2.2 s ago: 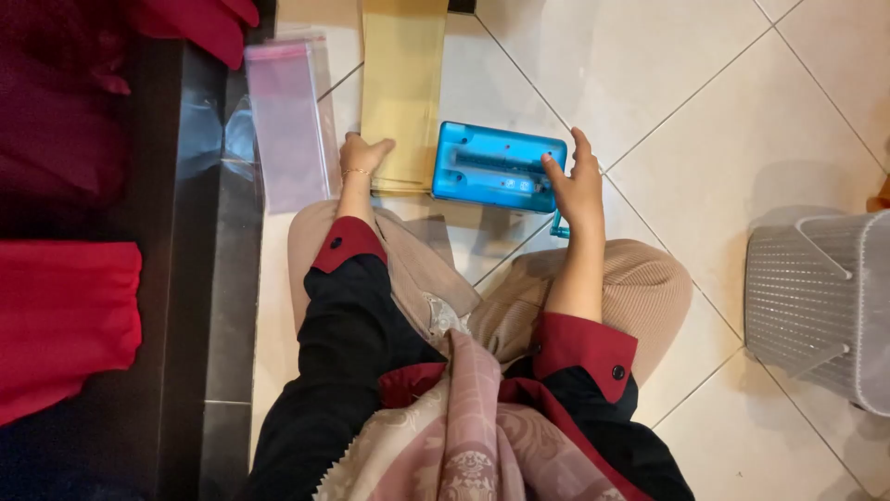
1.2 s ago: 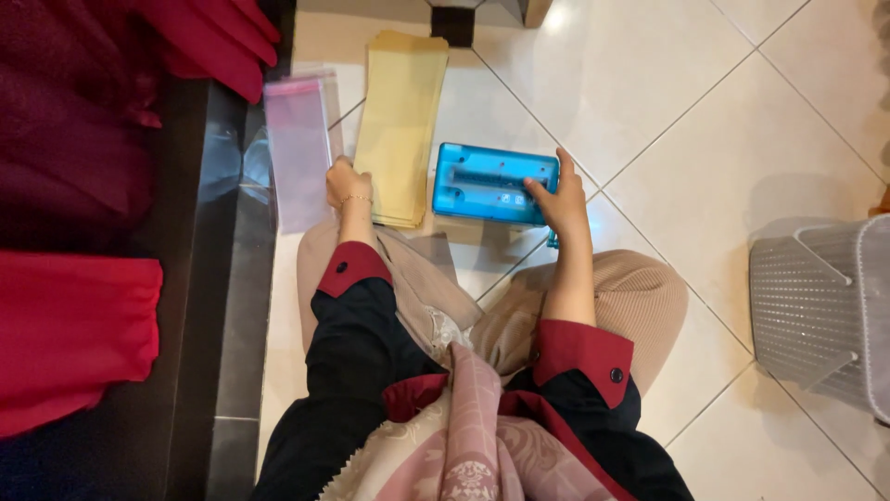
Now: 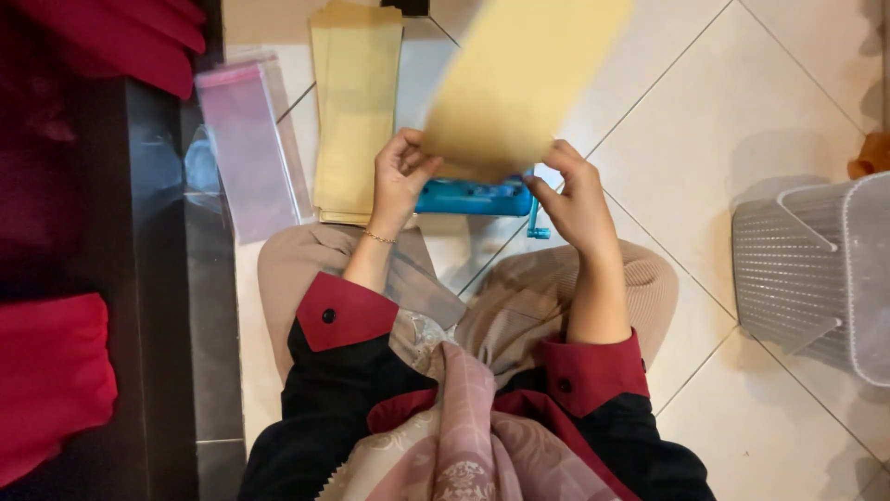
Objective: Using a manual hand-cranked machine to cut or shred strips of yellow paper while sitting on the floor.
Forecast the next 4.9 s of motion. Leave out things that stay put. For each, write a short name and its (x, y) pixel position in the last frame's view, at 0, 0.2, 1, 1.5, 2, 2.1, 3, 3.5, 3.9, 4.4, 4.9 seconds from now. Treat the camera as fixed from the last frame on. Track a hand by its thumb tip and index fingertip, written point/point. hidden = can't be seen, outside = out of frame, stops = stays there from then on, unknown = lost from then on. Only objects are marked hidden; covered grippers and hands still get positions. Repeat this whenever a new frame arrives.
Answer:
blue hand-cranked paper shredder: (476, 195) (476, 195) (476, 195) (476, 195) (476, 195) (476, 195) (471, 177) (477, 175) (478, 173) stops
yellow paper strip: (517, 81) (459, 85) (488, 129) (484, 128) (483, 130) (486, 126) (465, 104) (466, 105) (465, 105) (470, 105) (474, 107)
left hand: (442, 160)/(430, 145) (447, 158)/(435, 144) (454, 159)/(442, 131) (451, 161)/(432, 154) (456, 156)/(435, 143) (450, 156)/(435, 145) (445, 149)/(424, 116) (443, 153)/(446, 115) (457, 157)/(451, 126) (481, 175)/(453, 115) (486, 186)/(444, 107)
right hand: (523, 176)/(514, 149) (515, 186)/(514, 160) (513, 166)/(511, 160) (506, 170)/(515, 167) (506, 172)/(518, 167) (505, 170)/(517, 165) (492, 170)/(543, 123) (529, 237)/(539, 215) (540, 227)/(543, 209) (548, 195)/(553, 161) (546, 114)/(550, 110)

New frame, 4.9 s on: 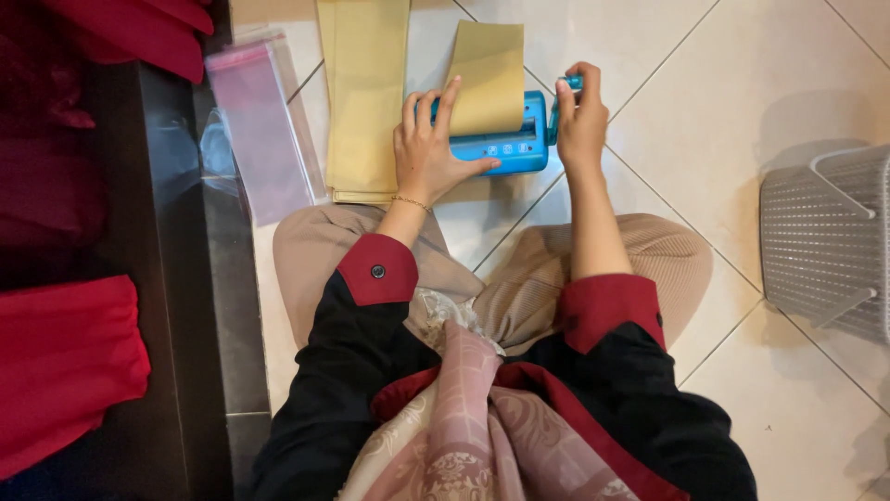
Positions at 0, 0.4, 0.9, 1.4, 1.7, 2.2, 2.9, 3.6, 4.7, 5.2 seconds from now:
yellow paper strip: (488, 78) (482, 80) (487, 87) (481, 82) (481, 83) (480, 95) (482, 98) (484, 85) (480, 71) (480, 68)
left hand: (502, 161)/(457, 79) (499, 155)/(454, 81) (498, 164)/(442, 71) (500, 180)/(455, 75) (497, 179)/(455, 79) (496, 178)/(455, 77) (492, 182)/(476, 86) (493, 178)/(475, 80) stops
right hand: (564, 82)/(568, 78) (526, 107)/(564, 86) (576, 95)/(599, 89) (582, 138)/(565, 71) (579, 137)/(554, 81) (564, 205)/(561, 204) (573, 78)/(586, 59) (565, 177)/(559, 169) (582, 156)/(582, 126) (574, 61)/(583, 56)

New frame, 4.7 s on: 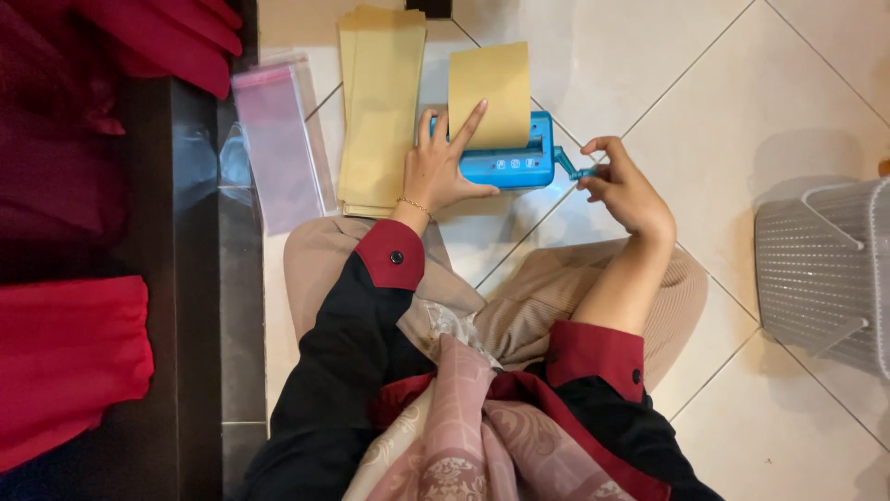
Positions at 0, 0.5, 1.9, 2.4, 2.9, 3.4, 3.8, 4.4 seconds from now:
blue hand-cranked paper shredder: (501, 156) (502, 155) (505, 179) stops
yellow paper strip: (489, 97) (490, 95) (505, 118) (507, 125) (506, 128) (499, 132) (499, 132) (499, 147)
left hand: (502, 196)/(483, 102) (503, 195)/(486, 106) (475, 123)/(455, 132) (495, 128)/(449, 110) (504, 135)/(454, 112) (495, 130)/(447, 104) (494, 127)/(444, 96) (497, 134)/(450, 103)
right hand: (584, 180)/(584, 152) (578, 93)/(586, 88) (551, 217)/(553, 216) (571, 224)/(587, 241) (584, 183)/(583, 199) (584, 125)/(596, 120) (595, 165)/(571, 122) (575, 239)/(577, 238)

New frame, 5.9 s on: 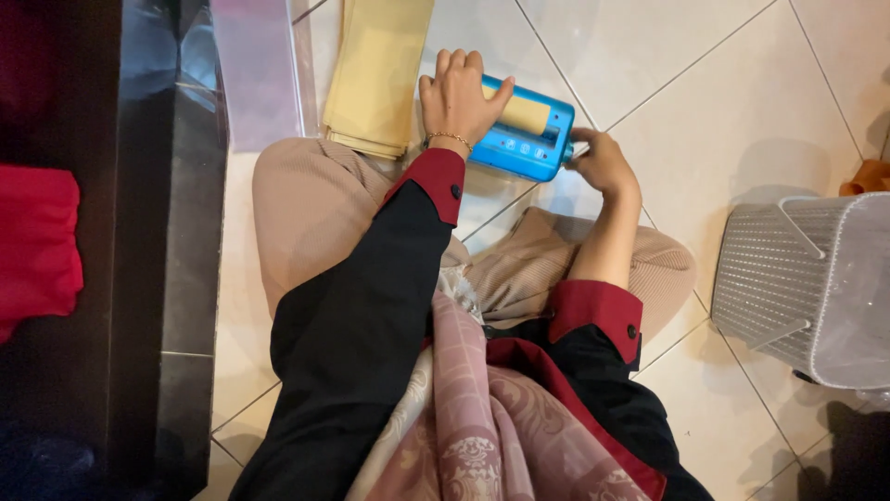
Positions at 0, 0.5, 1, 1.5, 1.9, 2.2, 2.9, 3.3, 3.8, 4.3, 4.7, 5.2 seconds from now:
blue hand-cranked paper shredder: (516, 134) (516, 133) (517, 130) (513, 128) (515, 126) (499, 127) (497, 134) (505, 134) (503, 134) (495, 124) (525, 145) (525, 145)
yellow paper strip: hidden hidden hidden hidden hidden (393, 30) (388, 41) (391, 39) (393, 39) outside (442, 28) (537, 85)
left hand: (509, 77)/(474, 70) (514, 79)/(479, 71) (514, 83)/(490, 77) (512, 82)/(486, 79) (514, 79)/(487, 80) (416, 72)/(406, 39) (381, 99)/(328, 56) (367, 96)/(333, 76) (350, 85)/(338, 78) (335, 64)/(333, 66) (413, 89)/(410, 83) (502, 113)/(493, 85)
right hand: (568, 167)/(561, 136) (581, 204)/(574, 199) (587, 188)/(583, 185) (560, 154)/(554, 144) (556, 174)/(554, 155) (555, 172)/(555, 145) (560, 168)/(556, 142) (566, 163)/(561, 135) (565, 160)/(560, 134) (561, 164)/(562, 147) (541, 138)/(538, 128) (546, 136)/(554, 136)

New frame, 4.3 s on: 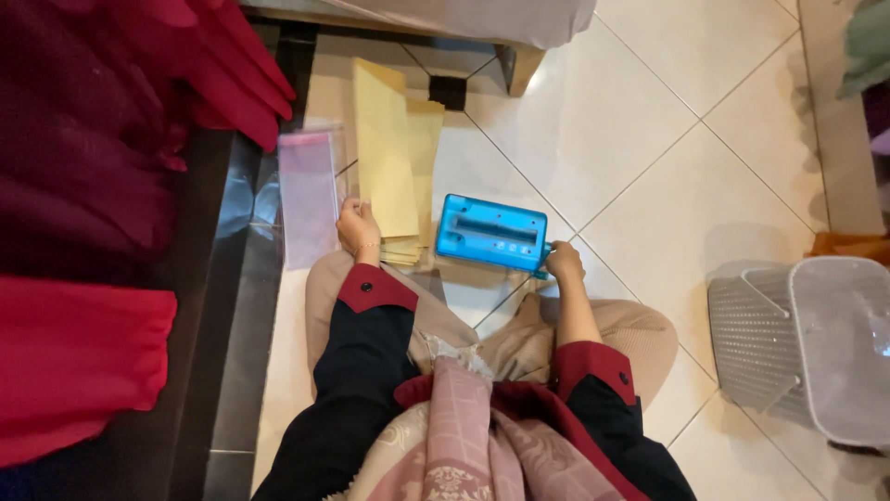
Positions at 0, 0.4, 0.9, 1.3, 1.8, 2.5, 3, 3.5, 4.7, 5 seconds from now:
blue hand-cranked paper shredder: (491, 232) (505, 247) (505, 247) (505, 247) (503, 246) stops
yellow paper strip: (385, 150) (441, 174) (514, 204) (508, 206) (508, 202) (504, 194) (502, 189) (501, 187) (506, 189) (508, 191)
left hand: (366, 201)/(364, 203) (424, 215)/(421, 211) (491, 225)/(482, 207) (485, 225)/(476, 207) (496, 226)/(475, 193) (498, 226)/(474, 192) (495, 227)/(496, 201) (509, 244)/(493, 203) (514, 253)/(495, 209) (514, 253)/(494, 206)
right hand: (553, 258)/(552, 245) (523, 240)/(520, 233) (528, 239)/(534, 238) (523, 239)/(527, 236) (522, 236)/(541, 217) (476, 395)/(454, 388) (511, 289)/(516, 293) (527, 297)/(539, 276) (567, 253)/(567, 246) (575, 211)/(564, 221)

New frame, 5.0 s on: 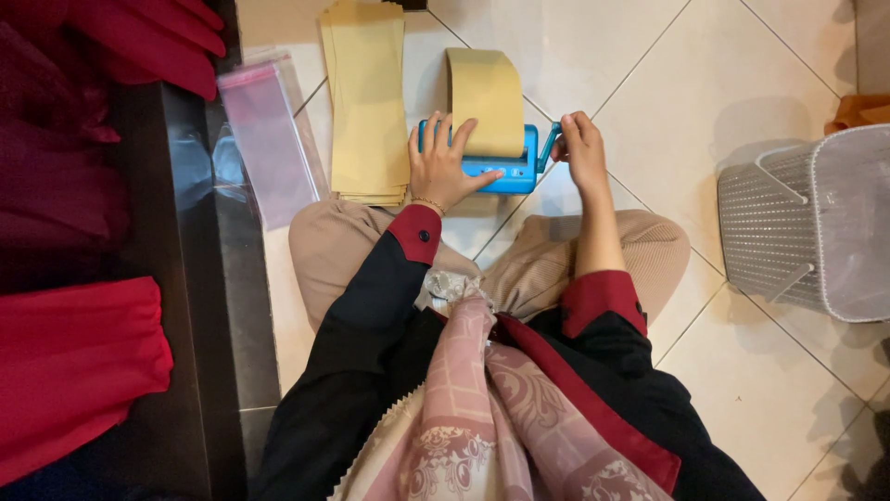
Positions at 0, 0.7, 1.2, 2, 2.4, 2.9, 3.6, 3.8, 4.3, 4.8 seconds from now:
yellow paper strip: (487, 103) (486, 109) (483, 112) (487, 115) (489, 120) (490, 122) (492, 121) (492, 120) (492, 111) (496, 108)
left hand: (501, 174)/(473, 123) (502, 197)/(476, 108) (499, 191)/(467, 104) (498, 194)/(473, 107) (497, 193)/(473, 108) (500, 192)/(471, 107) (499, 191)/(467, 108) (498, 190)/(468, 108) (498, 194)/(472, 107) (497, 192)/(475, 108)
right hand: (565, 114)/(554, 128) (540, 132)/(536, 146) (538, 185)/(538, 194) (569, 166)/(559, 193) (572, 116)/(571, 156) (535, 128)/(537, 142) (542, 176)/(538, 182) (532, 194)/(538, 206) (543, 206)/(543, 203) (574, 122)/(577, 124)

